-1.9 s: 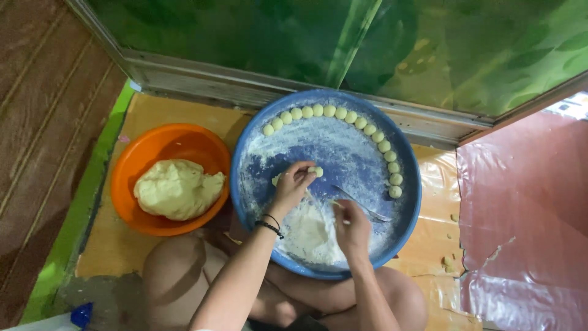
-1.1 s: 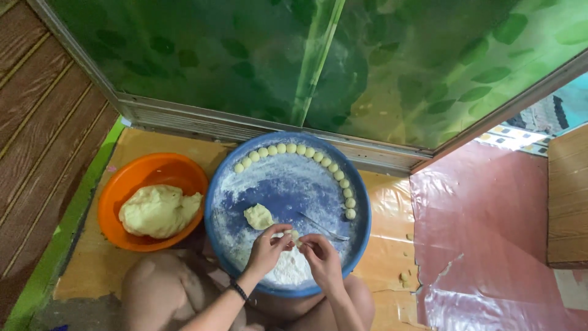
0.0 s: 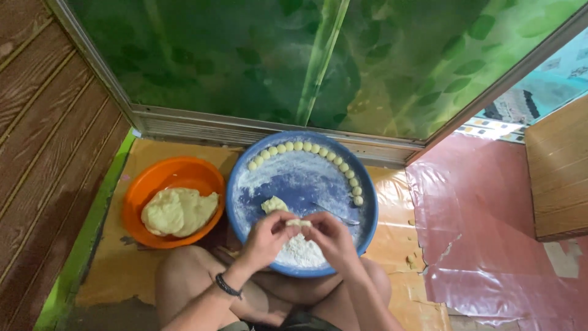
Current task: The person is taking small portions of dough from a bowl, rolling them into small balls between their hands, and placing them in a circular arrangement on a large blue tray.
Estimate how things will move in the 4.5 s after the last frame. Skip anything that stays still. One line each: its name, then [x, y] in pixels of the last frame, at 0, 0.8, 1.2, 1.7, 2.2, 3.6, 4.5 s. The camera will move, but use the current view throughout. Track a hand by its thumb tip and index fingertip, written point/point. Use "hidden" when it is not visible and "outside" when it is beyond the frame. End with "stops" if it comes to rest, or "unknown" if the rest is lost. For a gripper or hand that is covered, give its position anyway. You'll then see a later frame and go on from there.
small piece of pale dough: [298, 222] [313, 201] [313, 193] [308, 199] [318, 208] [322, 210] [311, 205]
left hand: [297, 231]/[298, 222] [298, 203]/[297, 198] [306, 205]/[307, 194] [298, 205]/[296, 197] [307, 214]/[305, 207] [306, 216]/[307, 209] [309, 214]/[299, 199]
right hand: [306, 230]/[305, 222] [324, 208]/[331, 201] [319, 217]/[319, 204] [327, 220]/[333, 198] [325, 222]/[336, 198] [334, 218]/[337, 210] [319, 224]/[331, 205]

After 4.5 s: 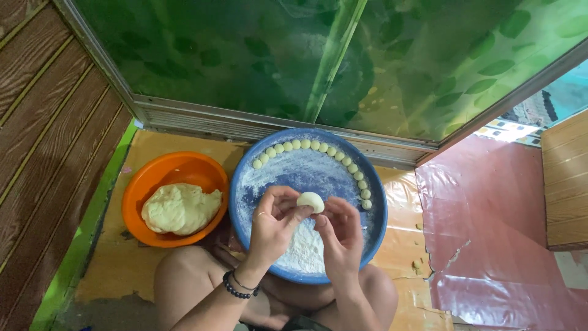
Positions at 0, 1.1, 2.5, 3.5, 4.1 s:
small piece of pale dough: [311, 201] [317, 199] [313, 216] stops
left hand: [309, 212]/[298, 196] [315, 215]/[311, 206] [315, 231]/[316, 206] [314, 233]/[315, 203] [310, 232]/[312, 211]
right hand: [319, 222]/[331, 201] [319, 213]/[326, 207] [323, 228]/[324, 221] stops

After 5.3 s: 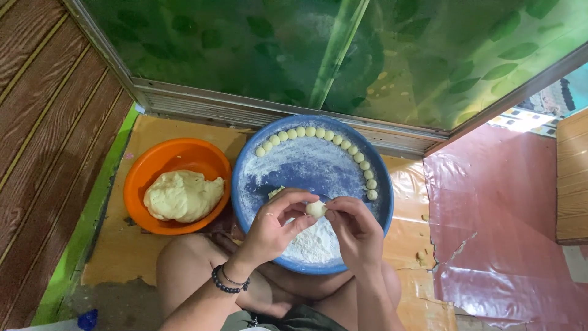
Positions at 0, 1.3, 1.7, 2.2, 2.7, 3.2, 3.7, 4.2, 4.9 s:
small piece of pale dough: [315, 209] [314, 204] [310, 207] [313, 200] [304, 201] [311, 204] [311, 209] [309, 211] [301, 202]
left hand: [313, 221]/[317, 202] [308, 214]/[311, 197] [304, 209]/[312, 200] [309, 216]/[314, 191] [295, 198]/[315, 192] [309, 211]/[317, 194] [310, 208]/[310, 207] [302, 211]/[306, 215] [299, 202]/[298, 202]
right hand: [328, 217]/[330, 209] [323, 217]/[326, 203] [321, 220]/[322, 210] [324, 213]/[324, 204] [329, 220]/[326, 197] [314, 215]/[315, 204] [314, 213]/[315, 211] [316, 210]/[315, 211] [308, 207]/[303, 207]

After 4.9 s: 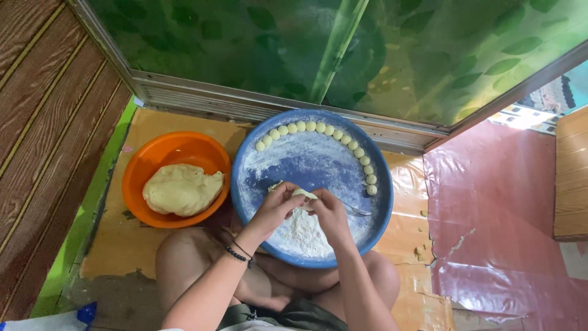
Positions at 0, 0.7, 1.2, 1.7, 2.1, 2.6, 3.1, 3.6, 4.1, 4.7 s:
small piece of pale dough: [304, 195] [310, 195] [310, 199] [315, 212] [310, 200] [308, 200] [316, 207] stops
left hand: [303, 195]/[302, 195] [309, 203]/[308, 191] [297, 200]/[300, 194] [305, 218]/[310, 221] [309, 207]/[306, 185] [306, 200]/[305, 192] [308, 212]/[311, 193] [310, 207]/[310, 192] [318, 214]/[316, 195] [313, 205]/[312, 200]
right hand: [311, 201]/[306, 200] [321, 192]/[320, 183] [319, 195]/[319, 188] [326, 193]/[326, 191] [319, 200]/[318, 198] [313, 215]/[311, 207] [326, 196]/[319, 197] [317, 209]/[310, 206] [330, 203]/[317, 208] [321, 207]/[322, 199]

